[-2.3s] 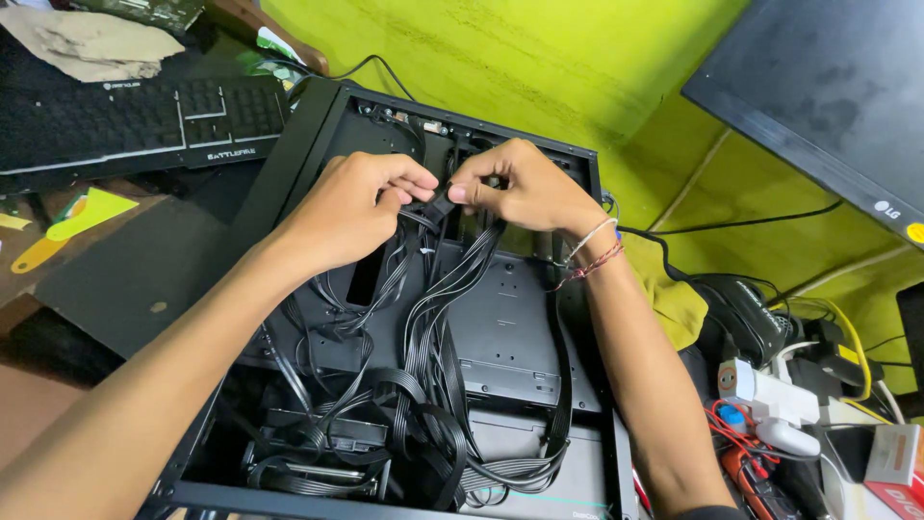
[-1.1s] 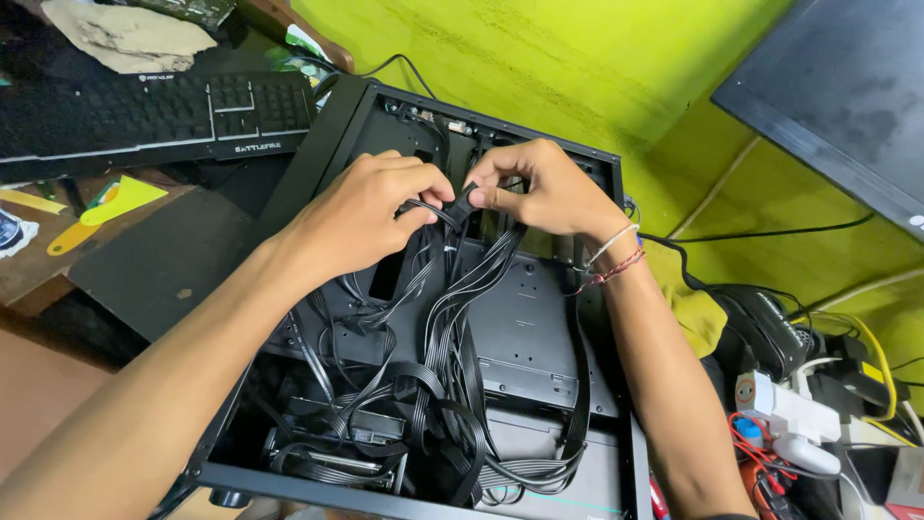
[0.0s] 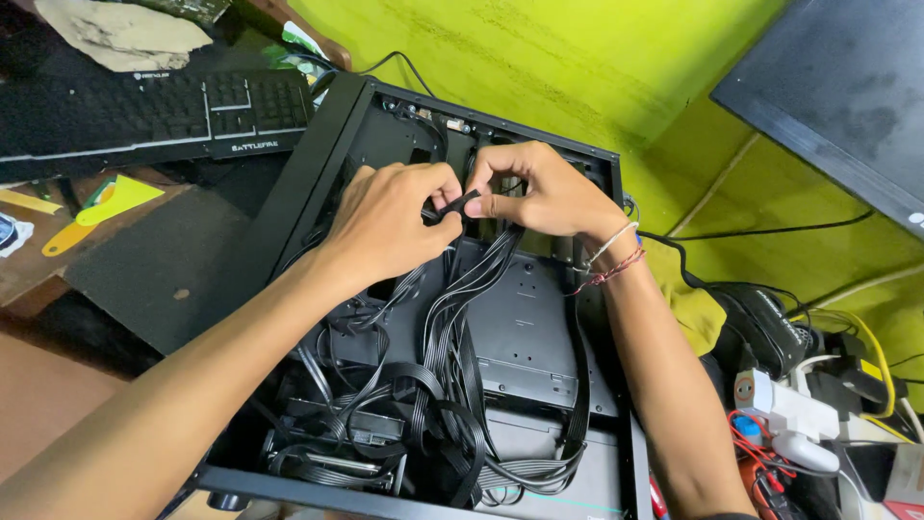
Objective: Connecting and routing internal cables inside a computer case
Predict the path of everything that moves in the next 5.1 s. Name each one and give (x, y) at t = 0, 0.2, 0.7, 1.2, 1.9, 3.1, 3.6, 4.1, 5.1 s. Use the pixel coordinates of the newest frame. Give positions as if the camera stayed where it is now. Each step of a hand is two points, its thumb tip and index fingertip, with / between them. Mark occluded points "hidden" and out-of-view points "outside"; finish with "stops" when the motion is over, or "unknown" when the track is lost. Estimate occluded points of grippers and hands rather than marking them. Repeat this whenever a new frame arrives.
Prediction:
flat black power cable with SATA connector: (468, 201) (469, 201) (472, 210) (488, 193) (483, 204) (591, 280) (581, 283) (579, 279) (569, 284)
thin black cable with flat plug: (446, 212) (449, 210) (454, 218) (443, 209) hidden (552, 295) (553, 282) (552, 285) (551, 291)
left hand: (457, 223)/(448, 211) (450, 219)/(444, 217) (451, 227)/(438, 229) (442, 227)/(433, 194) (429, 260)/(414, 276) (547, 318)/(553, 283) (539, 287)/(542, 278) (523, 272)/(534, 284) (538, 294)/(549, 304)
right hand: (465, 211)/(473, 202) (467, 211)/(477, 204) (472, 219)/(480, 214) (490, 203)/(497, 193) (485, 214)/(494, 201) (598, 285)/(595, 264) (595, 284)/(586, 267) (587, 288)/(583, 266) (570, 293)/(567, 269)

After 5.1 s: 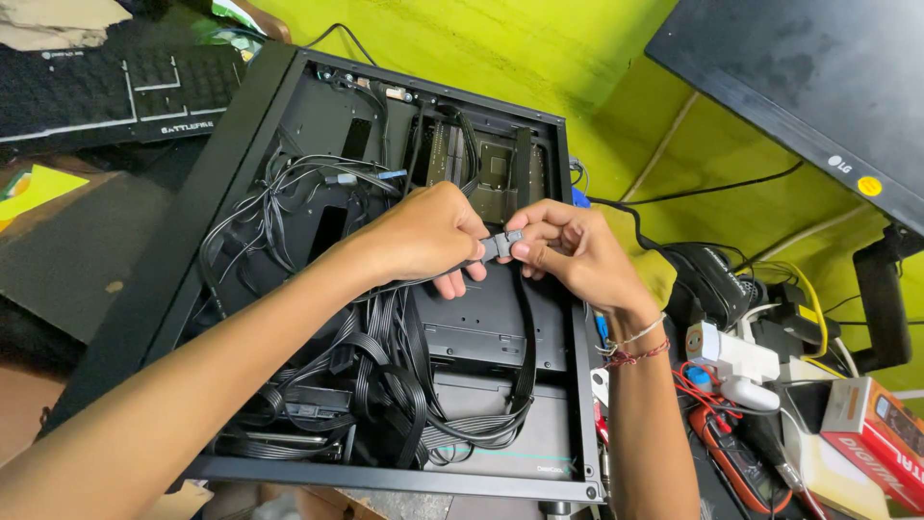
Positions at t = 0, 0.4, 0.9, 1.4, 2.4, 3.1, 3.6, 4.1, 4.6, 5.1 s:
flat black power cable with SATA connector: (508, 243) (507, 249) (510, 239) (516, 236) (512, 237) (521, 229) (520, 221) stops
thin black cable with flat plug: (488, 248) (490, 256) (490, 240) (500, 238) (494, 239) (502, 232) (503, 227) (501, 216) (501, 212) (501, 223)
left hand: (473, 251)/(488, 263) (475, 255)/(483, 271) (476, 237)/(480, 254) (490, 261)/(491, 249) (486, 247)/(494, 228) (494, 236)/(492, 244) (494, 233)/(495, 235) (495, 223)/(491, 224) (496, 221)/(493, 219) (493, 228)/(493, 230)
right hand: (509, 251)/(506, 228) (507, 257)/(502, 243) (505, 255)/(504, 230) (516, 245)/(511, 225) (509, 252)/(502, 231) (517, 240)/(511, 231) (517, 226)/(499, 232) (529, 205)/(517, 229) (526, 206)/(517, 233) (522, 209)/(510, 236)

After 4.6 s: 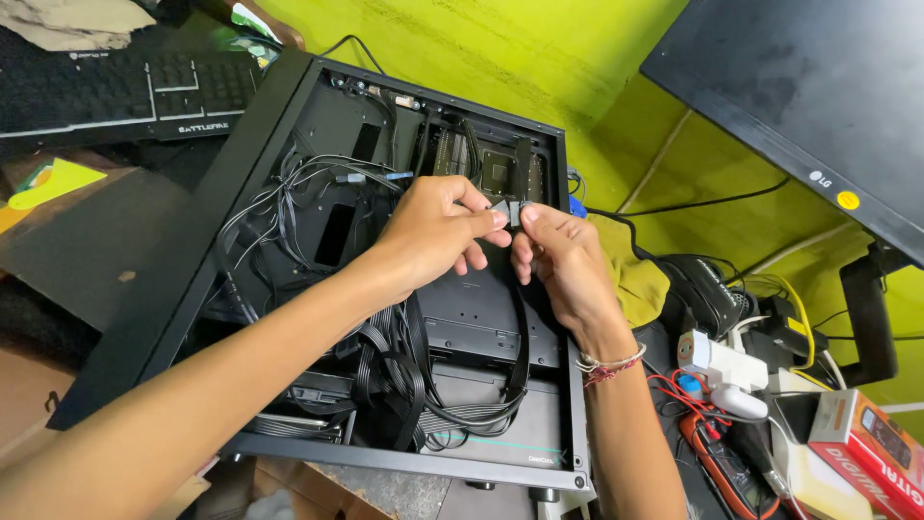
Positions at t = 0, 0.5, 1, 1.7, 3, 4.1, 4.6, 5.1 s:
thin black cable with flat plug: (501, 214) (500, 224) (495, 205) (485, 216) (489, 222) (476, 226) (477, 222) (485, 217)
left hand: (496, 222)/(494, 220) (493, 227)/(493, 231) (483, 208)/(486, 213) (477, 217)/(494, 221) (478, 216)/(493, 217) (464, 241)/(478, 216) (464, 223)/(483, 229) (467, 211)/(486, 222)
right hand: (525, 210)/(516, 235) (521, 212)/(509, 237) (506, 223)/(491, 247) (538, 206)/(505, 203) (515, 218)/(495, 246) (523, 218)/(501, 241) (525, 217)/(500, 242) (515, 223)/(497, 249)

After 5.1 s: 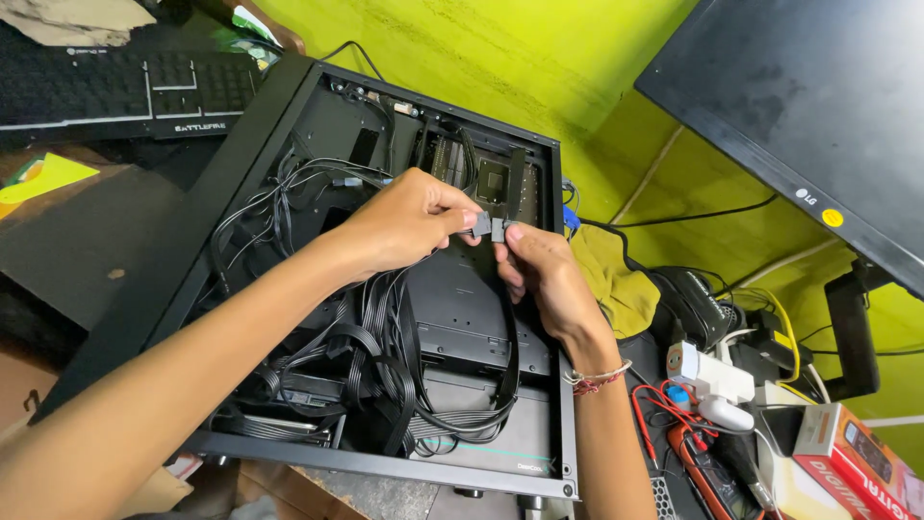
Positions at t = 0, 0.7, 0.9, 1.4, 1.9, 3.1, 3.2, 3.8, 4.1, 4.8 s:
thin black cable with flat plug: (481, 224) (483, 233) (482, 231) (492, 227) (491, 224) (499, 215) (496, 215) (488, 231) stops
left hand: (463, 217)/(482, 228) (473, 228)/(490, 231) (476, 224)/(490, 228) (480, 221)/(492, 219) (479, 223)/(490, 232) (478, 221)/(488, 240) (474, 221)/(485, 238) (467, 226)/(489, 237) (469, 220)/(483, 232) (472, 225)/(463, 247)
right hand: (511, 231)/(492, 256) (505, 228)/(499, 265) (506, 230)/(499, 267) (517, 225)/(497, 251) (519, 218)/(509, 250) (525, 222)/(525, 249) (523, 223)/(523, 251) (525, 221)/(521, 249) (519, 224)/(517, 252) (511, 225)/(506, 257)

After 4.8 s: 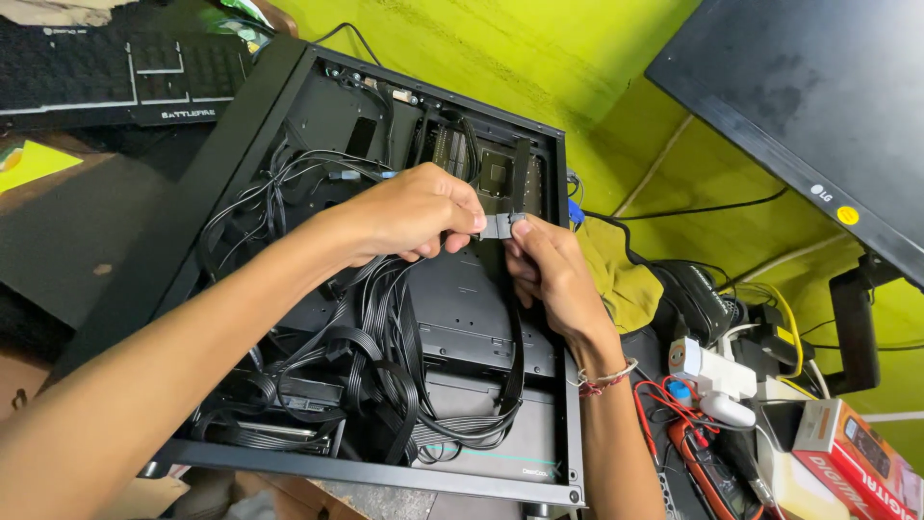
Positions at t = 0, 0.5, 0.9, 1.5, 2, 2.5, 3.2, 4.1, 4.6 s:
left hand: (479, 224)/(469, 247) (481, 213)/(481, 243) (480, 213)/(476, 238) (480, 219)/(490, 236) (485, 222)/(494, 239) (476, 236)/(488, 241) (478, 235)/(492, 234) (500, 229)/(488, 256) (488, 238)/(470, 261)

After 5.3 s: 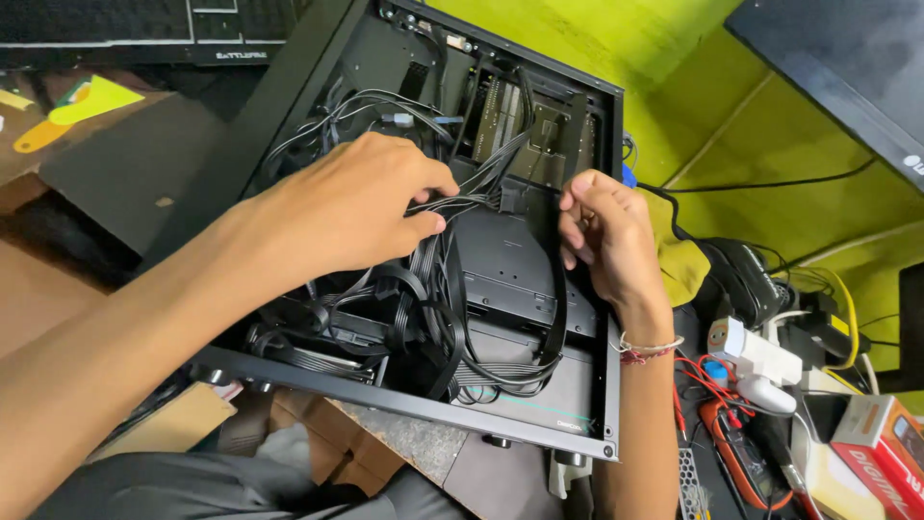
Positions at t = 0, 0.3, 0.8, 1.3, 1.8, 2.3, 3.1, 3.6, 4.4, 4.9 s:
flat black power cable with SATA connector: (569, 188) (559, 193) (554, 196) (543, 205) (553, 202) (554, 206) (545, 190) (543, 185) (549, 192) (550, 196)
thin black cable with flat plug: (436, 207) (339, 214) hidden hidden hidden hidden hidden hidden hidden hidden
left hand: (427, 224)/(432, 206) (314, 212)/(326, 213) (262, 187)/(267, 123) (146, 306)/(159, 236) (140, 316)/(161, 240) (247, 246)/(209, 173) (201, 256)/(171, 160) (224, 245)/(192, 147) (230, 255)/(202, 157) (210, 253)/(192, 184)
right hand: (577, 179)/(562, 201) (570, 186)/(557, 205) (560, 193)/(557, 212) (554, 196)/(550, 217) (561, 192)/(551, 206) (560, 194)/(547, 208) (554, 176)/(545, 192) (547, 172)/(539, 190) (556, 184)/(544, 200) (558, 189)/(547, 202)

